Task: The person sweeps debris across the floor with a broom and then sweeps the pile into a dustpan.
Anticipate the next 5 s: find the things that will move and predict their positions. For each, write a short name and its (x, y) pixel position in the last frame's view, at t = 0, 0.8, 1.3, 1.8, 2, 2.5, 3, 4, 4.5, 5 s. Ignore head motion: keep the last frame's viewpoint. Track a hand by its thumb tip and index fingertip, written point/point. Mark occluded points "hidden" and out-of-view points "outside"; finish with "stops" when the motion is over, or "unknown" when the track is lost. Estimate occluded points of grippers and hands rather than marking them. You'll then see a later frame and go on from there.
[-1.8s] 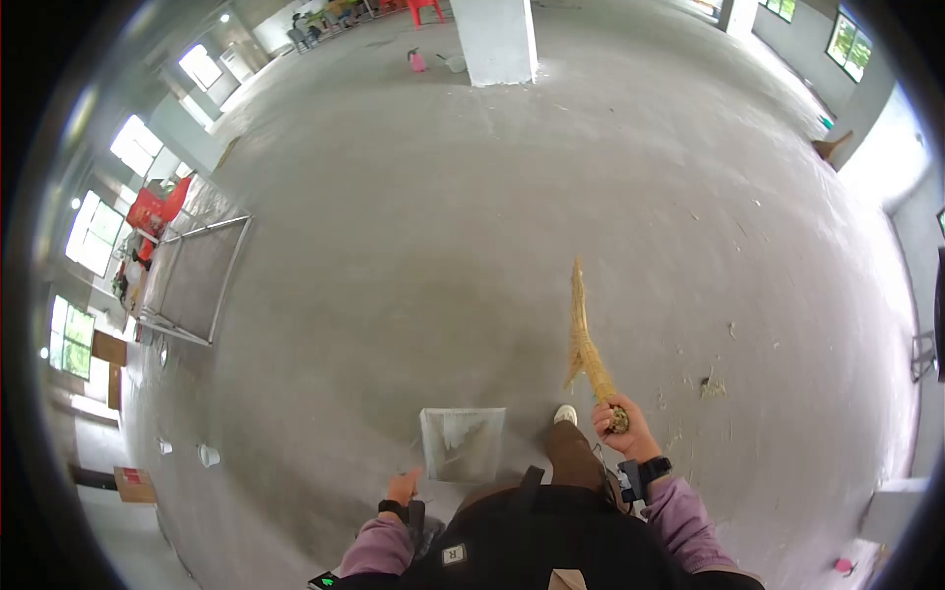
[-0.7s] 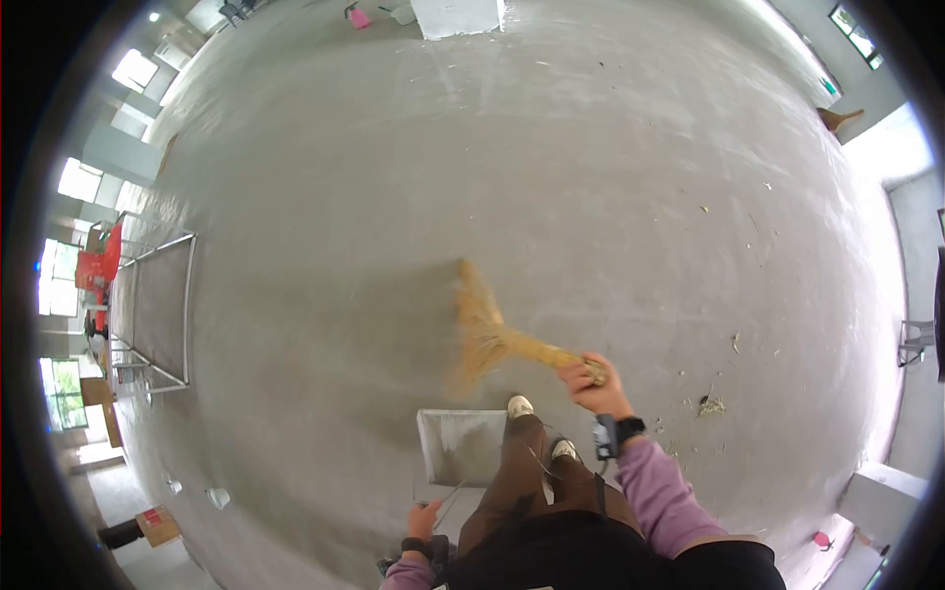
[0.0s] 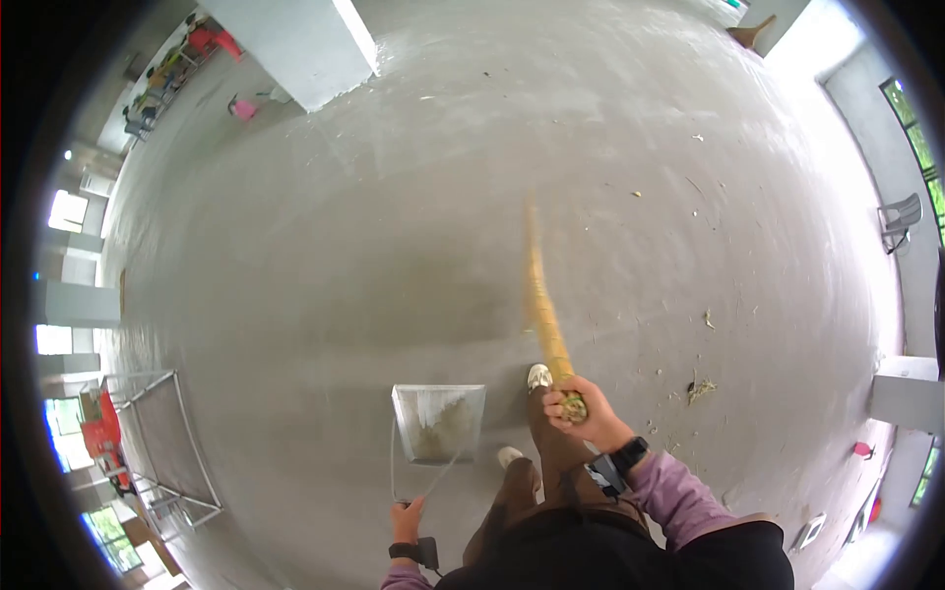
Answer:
straw broom: (543, 316) (590, 233) (681, 235) (503, 122) (512, 114) (616, 115) (513, 26) (521, 28) (382, 15) (326, 33)
metal dustpan with wire handle: (437, 425) (462, 360) (446, 316) (434, 276) (434, 253) (430, 189) (431, 145) (394, 98) (342, 126) (322, 115)
left hand: (419, 499)/(417, 507) (410, 422)/(405, 434) (393, 378)/(388, 387) (378, 313)/(371, 327) (378, 293)/(368, 306) (384, 219)/(376, 230) (376, 158)/(366, 170) (348, 118)/(343, 131) (318, 145)/(313, 157) (288, 133)/(283, 140)
right hand: (561, 383)/(561, 388) (657, 278)/(643, 280) (673, 280)/(670, 284) (531, 138)/(529, 143) (571, 137)/(566, 141) (625, 134)/(619, 138) (530, 40)/(528, 43) (521, 40)/(517, 43) (392, 24)/(389, 28) (335, 32)/(335, 34)

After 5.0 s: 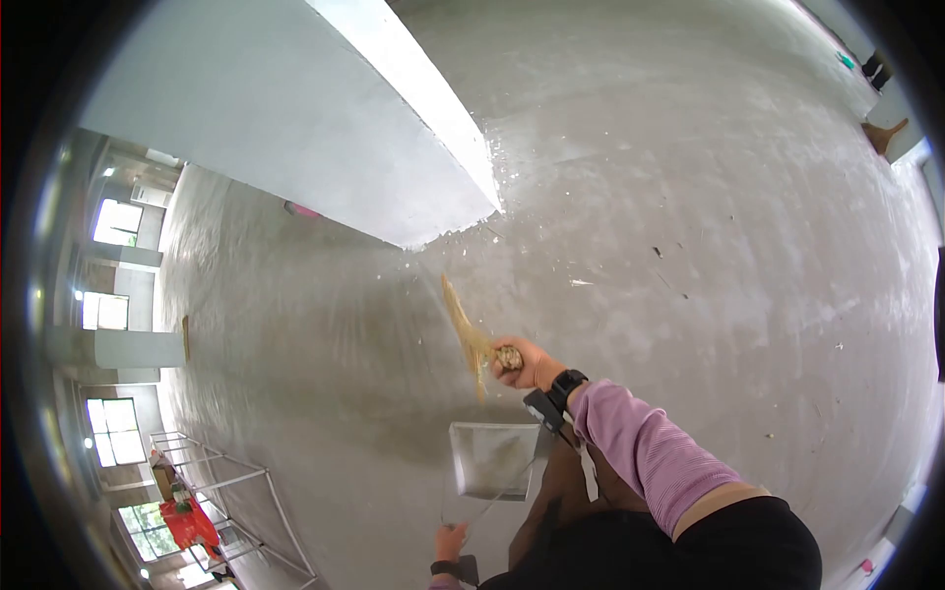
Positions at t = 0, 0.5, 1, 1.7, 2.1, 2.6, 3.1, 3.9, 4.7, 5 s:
straw broom: (475, 342) (570, 285) (717, 359) (598, 276) (612, 229) (789, 294) (818, 266) (754, 160) (827, 186) (762, 92)
metal dustpan with wire handle: (492, 460) (502, 410) (515, 384) (510, 399) (530, 377) (588, 308) (614, 242) (642, 197) (653, 165) (655, 158)
left hand: (464, 524)/(462, 535) (459, 477)/(453, 484) (467, 444)/(456, 445) (465, 438)/(454, 441) (477, 425)/(466, 428) (519, 345)/(506, 348) (553, 267)/(540, 272) (593, 199)/(575, 207) (611, 166)/(593, 168) (614, 150)/(597, 153)
right hand: (495, 344)/(497, 354) (634, 314)/(625, 322) (757, 416)/(743, 415) (620, 326)/(614, 332) (659, 258)/(652, 263) (813, 357)/(805, 355) (810, 314)/(805, 317) (787, 212)/(778, 210) (820, 214)/(816, 217) (773, 125)/(768, 128)

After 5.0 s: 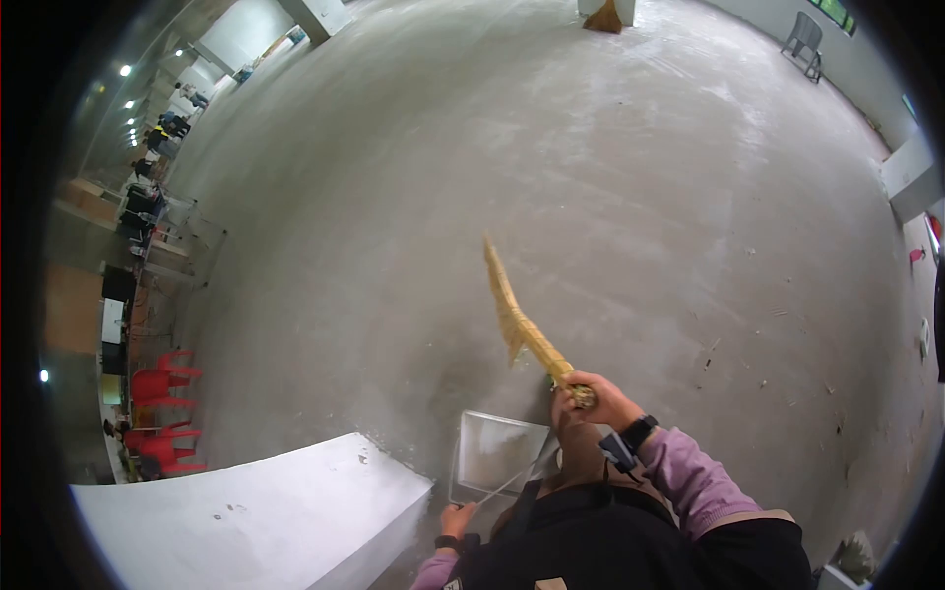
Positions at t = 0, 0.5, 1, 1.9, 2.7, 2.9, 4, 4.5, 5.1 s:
straw broom: (524, 329) (477, 275) (645, 245) (392, 311) (343, 237) (370, 196) (516, 134) (404, 125) (528, 108)
metal dustpan with wire handle: (499, 454) (486, 402) (480, 352) (432, 407) (405, 363) (398, 328) (386, 266) (383, 258) (372, 237)
left hand: (474, 504)/(466, 511) (455, 468)/(451, 479) (437, 421)/(435, 430) (419, 466)/(422, 478) (391, 424)/(396, 440) (380, 388)/(383, 402) (342, 308)/(338, 318) (326, 293)/(322, 302) (329, 266)/(325, 274)
right hand: (569, 378)/(567, 383) (517, 281)/(516, 288) (705, 283)/(690, 289) (458, 340)/(449, 331) (370, 206)/(373, 214) (413, 169)/(410, 181) (501, 178)/(502, 184) (433, 132)/(429, 137) (527, 120)/(527, 123)

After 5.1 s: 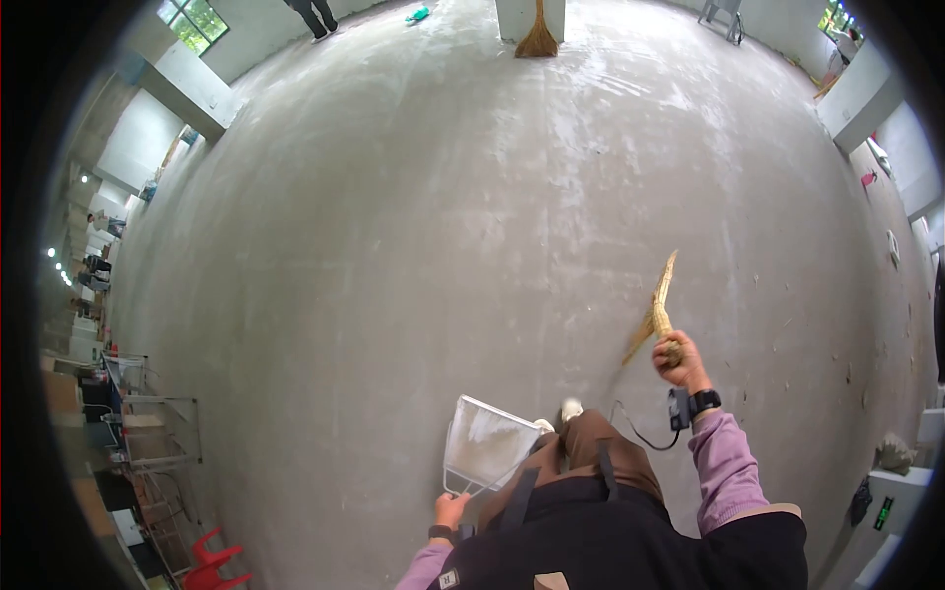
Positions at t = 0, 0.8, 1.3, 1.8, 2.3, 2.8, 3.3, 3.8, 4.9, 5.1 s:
straw broom: (660, 316) (510, 190) (659, 198) (632, 162) (455, 130) (558, 139) (634, 131) (519, 85) (680, 103) (651, 88)
metal dustpan with wire handle: (487, 444) (488, 335) (489, 278) (468, 261) (455, 250) (452, 228) (464, 198) (483, 197) (498, 144) (490, 142)
left hand: (468, 494)/(461, 499) (449, 390)/(445, 403) (434, 322)/(431, 333) (422, 298)/(419, 308) (411, 281)/(407, 294) (415, 252)/(410, 264) (420, 228)/(414, 238) (434, 211)/(426, 222) (448, 152)/(444, 161) (444, 152)/(440, 161)
right hand: (668, 335)/(668, 338) (544, 207)/(539, 212) (704, 230)/(688, 235) (649, 211)/(647, 215) (478, 140)/(476, 147) (609, 164)/(592, 169) (630, 149)/(628, 155) (533, 101)/(531, 106) (687, 121)/(683, 123) (654, 112)/(652, 115)

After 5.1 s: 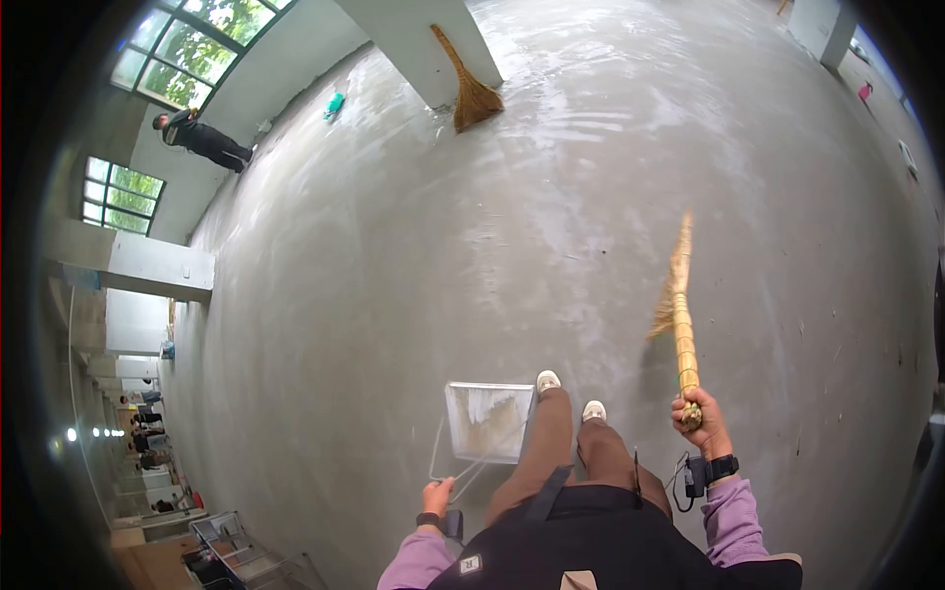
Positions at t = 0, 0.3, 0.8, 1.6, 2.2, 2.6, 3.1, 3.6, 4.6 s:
straw broom: (681, 314) (525, 292) (441, 279) (589, 217) (433, 165) (534, 145) (690, 160) (637, 83) (765, 110)
metal dustpan with wire handle: (489, 422) (481, 420) (464, 399) (446, 333) (455, 312) (474, 288) (485, 221) (483, 181) (610, 138)
left hand: (450, 478)/(451, 485) (446, 465)/(447, 472) (432, 454)/(434, 464) (412, 390)/(409, 396) (411, 362)/(408, 371) (416, 323)/(413, 335) (423, 257)/(418, 267) (434, 191)/(427, 200) (548, 120)/(537, 128)
right hand: (689, 394)/(685, 396) (572, 354)/(573, 357) (481, 281)/(476, 291) (598, 264)/(595, 269) (452, 173)/(452, 180) (582, 167)/(570, 174) (725, 190)/(714, 197) (649, 120)/(645, 128) (801, 149)/(785, 146)

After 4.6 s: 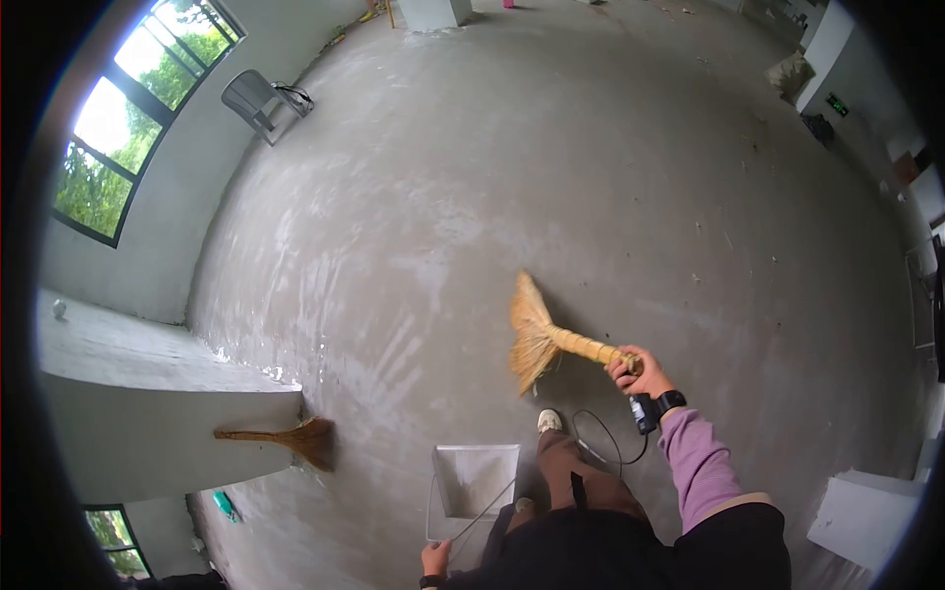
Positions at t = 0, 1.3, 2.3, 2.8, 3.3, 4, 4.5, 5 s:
straw broom: (554, 336) (561, 209) (634, 98) (678, 39) (672, 115) (661, 30) (684, 15) (709, 64)
metal dustpan with wire handle: (475, 481) (416, 396) (486, 186) (504, 83) (541, 67) (533, 68) (539, 64) (536, 58)
left hand: (446, 541)/(447, 547) (372, 436)/(375, 447) (422, 190)/(417, 200) (445, 64)/(438, 70) (476, 45)/(470, 49) (485, 42)/(475, 48) (495, 46)/(489, 51) (474, 35)/(470, 40)
right hand: (623, 348)/(608, 363) (612, 220)/(604, 241) (662, 121)/(655, 126) (654, 53)/(653, 59) (601, 94)/(618, 99) (604, 10)/(609, 13) (664, 18)/(659, 20) (643, 54)/(664, 52)

